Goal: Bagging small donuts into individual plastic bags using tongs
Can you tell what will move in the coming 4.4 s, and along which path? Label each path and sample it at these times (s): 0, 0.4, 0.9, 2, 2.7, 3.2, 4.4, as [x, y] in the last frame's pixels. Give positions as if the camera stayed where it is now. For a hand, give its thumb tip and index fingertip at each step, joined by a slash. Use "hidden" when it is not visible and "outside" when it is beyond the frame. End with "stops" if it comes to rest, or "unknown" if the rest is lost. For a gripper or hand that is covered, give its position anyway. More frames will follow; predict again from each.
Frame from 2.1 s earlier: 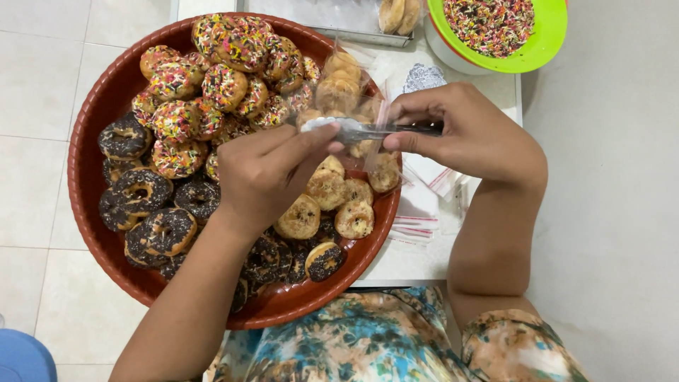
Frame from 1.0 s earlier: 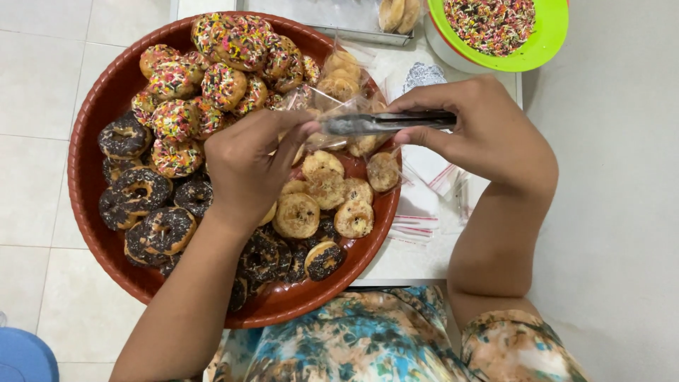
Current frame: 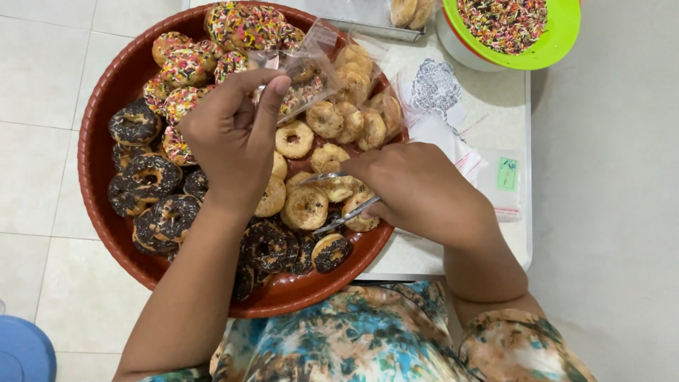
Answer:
metal tongs: [345, 197] [370, 175] [384, 164] [413, 142] [464, 117] [470, 104] [449, 105]
small plain glazed donut: [307, 208] [326, 184] [337, 172] [349, 150] [384, 106] [386, 83] [367, 100]
small clear plastic bag: [300, 76] [303, 78] [303, 80] [327, 96] [324, 96] [328, 95] [319, 93]
left hand: [284, 80]/[277, 78] [284, 81]/[280, 80] [288, 81]/[283, 82] [306, 93]/[305, 86] [313, 100]/[313, 90] [314, 101]/[313, 92] [320, 104]/[317, 98]
right hand: [374, 216]/[351, 177] [391, 200]/[370, 151] [396, 187]/[386, 147] [422, 169]/[406, 115] [474, 153]/[473, 87] [465, 140]/[484, 68] [447, 137]/[459, 73]

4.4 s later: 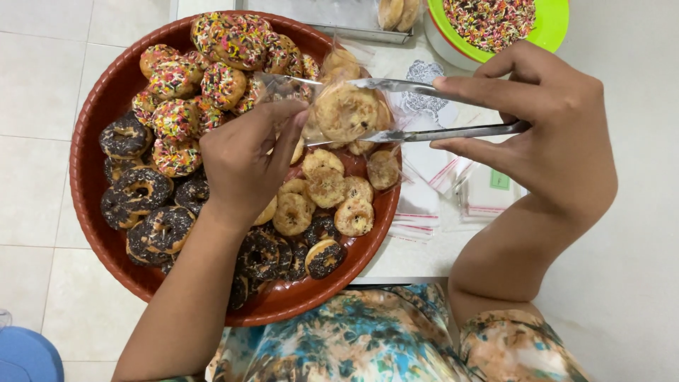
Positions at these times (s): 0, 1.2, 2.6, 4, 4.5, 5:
metal tongs: [433, 111] [433, 122] [430, 123] stops
small plain glazed donut: [347, 111] [350, 122] [348, 128] stops
small clear plastic bag: [302, 104] [308, 109] [311, 116] [310, 114] [309, 118] [325, 124]
left hand: [304, 115]/[301, 108] [308, 121]/[306, 121] [314, 125]/[310, 125] [321, 129]/[318, 120] [338, 143]/[331, 135] [338, 137]/[303, 94]
right hand: [433, 143]/[442, 79] [438, 157]/[439, 93] [437, 157]/[434, 97] [437, 153]/[437, 92] [431, 155]/[430, 96] [431, 155]/[426, 96]

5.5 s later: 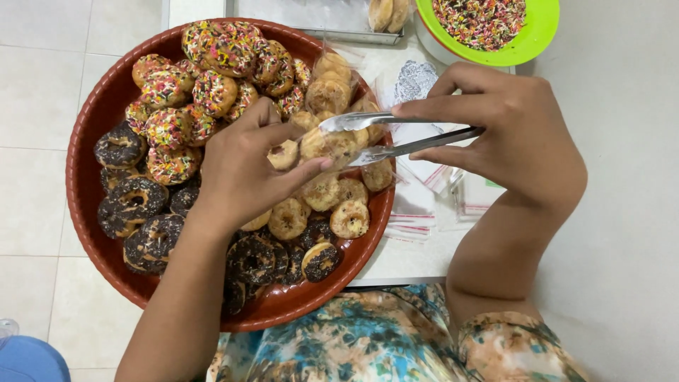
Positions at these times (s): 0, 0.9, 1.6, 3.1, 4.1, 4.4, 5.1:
metal tongs: [401, 134] [417, 23] [358, 53] [363, 80] [382, 71] [406, 67] [349, 77]
small plain glazed donut: [329, 146] [295, 107] [297, 106] [317, 140] [323, 157] [317, 147] [320, 153]
small clear plastic bag: [318, 143] [293, 113] [295, 114] [320, 136] [322, 143] [318, 133] [322, 145]
left hand: [327, 162]/[305, 135] [302, 122]/[277, 127] [299, 125]/[285, 124] [289, 126]/[312, 115] [314, 142]/[309, 139] [327, 148]/[313, 151] [333, 154]/[300, 151]
right hand: [410, 150]/[396, 110] [421, 43]/[407, 40] [319, 98]/[339, 104] [328, 117]/[319, 105] [342, 109]/[359, 110] [349, 110]/[366, 106] [315, 142]/[338, 115]

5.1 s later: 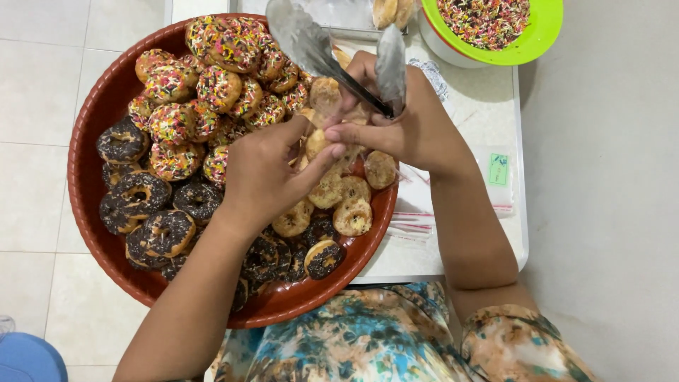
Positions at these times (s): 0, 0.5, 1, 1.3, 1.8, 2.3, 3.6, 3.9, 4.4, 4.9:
metal tongs: [359, 72] [355, 76] [365, 79] [375, 68] [368, 76] [372, 79] [339, 94] [343, 84] [382, 46] [376, 112]
small plain glazed donut: [327, 149] [328, 148] [324, 141] [324, 141] [327, 140] [328, 143] [334, 154] [338, 148] [356, 103] [353, 144]
small clear plastic bag: [329, 140] [328, 140] [325, 133] [325, 133] [327, 132] [328, 137] [336, 143] [338, 138] [356, 99] [353, 143]
left hand: [339, 150]/[306, 147] [323, 142]/[316, 132] [313, 137]/[308, 136] [313, 137]/[304, 134] [322, 144]/[306, 155] [323, 148]/[302, 156] [322, 151]/[307, 158] [310, 130]/[301, 133] [297, 119]/[288, 125] [312, 159]/[311, 153]
right hand: [323, 137]/[346, 110] [328, 146]/[349, 118] [329, 153]/[353, 121] [334, 144]/[357, 111] [331, 141]/[351, 113] [333, 140]/[354, 114] [343, 169]/[345, 123] [337, 148]/[337, 104] [354, 97]/[371, 68] [359, 143]/[373, 121]

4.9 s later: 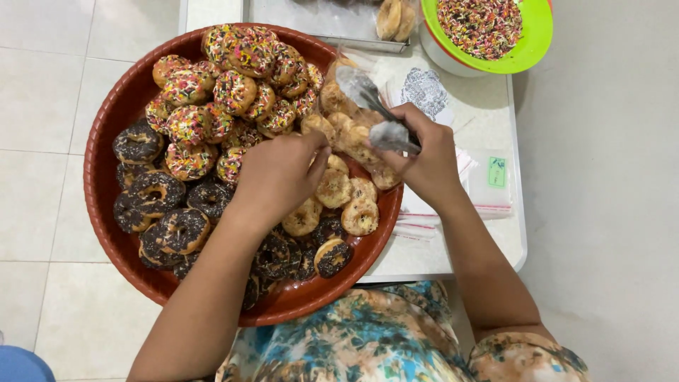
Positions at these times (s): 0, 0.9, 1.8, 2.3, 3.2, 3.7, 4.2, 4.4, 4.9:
metal tongs: [384, 115] [365, 127] [423, 98] [434, 92] [444, 90] [487, 77] [514, 66] [414, 105] [399, 48]
small clear plastic bag: hidden hidden [429, 156] [433, 152] [435, 150] [427, 136] [444, 158] [394, 165] [360, 121]
left hand: [323, 159]/[321, 154] [325, 168]/[324, 166] [307, 144]/[311, 139] [310, 146]/[312, 142] [311, 147]/[314, 143] [311, 148]/[313, 143] [345, 159]/[312, 138] [367, 193]/[331, 136] [335, 133]/[337, 149]
right hand: [368, 144]/[381, 124] [363, 152]/[375, 129] [416, 138]/[435, 119] [425, 123]/[434, 111] [433, 120]/[445, 115] [441, 104]/[456, 105] [443, 106]/[469, 105] [383, 153]/[408, 138] [366, 107]/[394, 94]

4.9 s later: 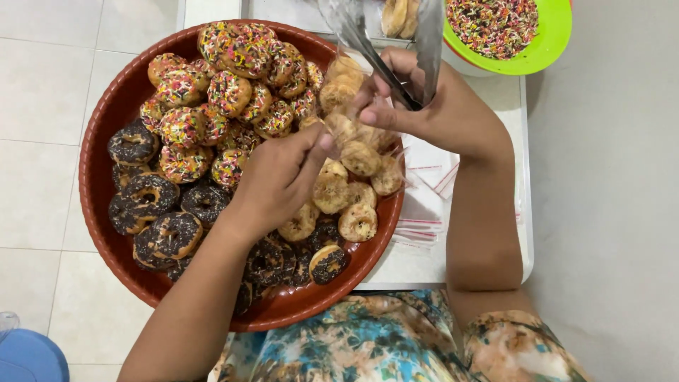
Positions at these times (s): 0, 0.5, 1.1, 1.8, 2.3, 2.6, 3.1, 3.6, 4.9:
metal tongs: [398, 53] [411, 48] [394, 55] [386, 45] [352, 52] [364, 47] [343, 62] [447, 45] [373, 132]
small clear plastic bag: [355, 129] [340, 124] [330, 135] [332, 130] [320, 130] [338, 126] [341, 140] [332, 124] [327, 124]
left hand: [329, 142]/[333, 157] [314, 131]/[332, 132] [315, 129]/[337, 138] [324, 136]/[340, 129] [339, 142]/[306, 116] [344, 156]/[314, 131] [327, 139]/[326, 138] [313, 125]/[312, 120] [320, 131]/[322, 124]
right hand: [361, 116]/[391, 102] [349, 102]/[387, 85] [340, 120]/[371, 97] [334, 126]/[370, 91] [323, 137]/[358, 102] [331, 124]/[366, 100] [328, 138]/[345, 121] [478, 39]/[415, 58] [380, 146]/[364, 103]

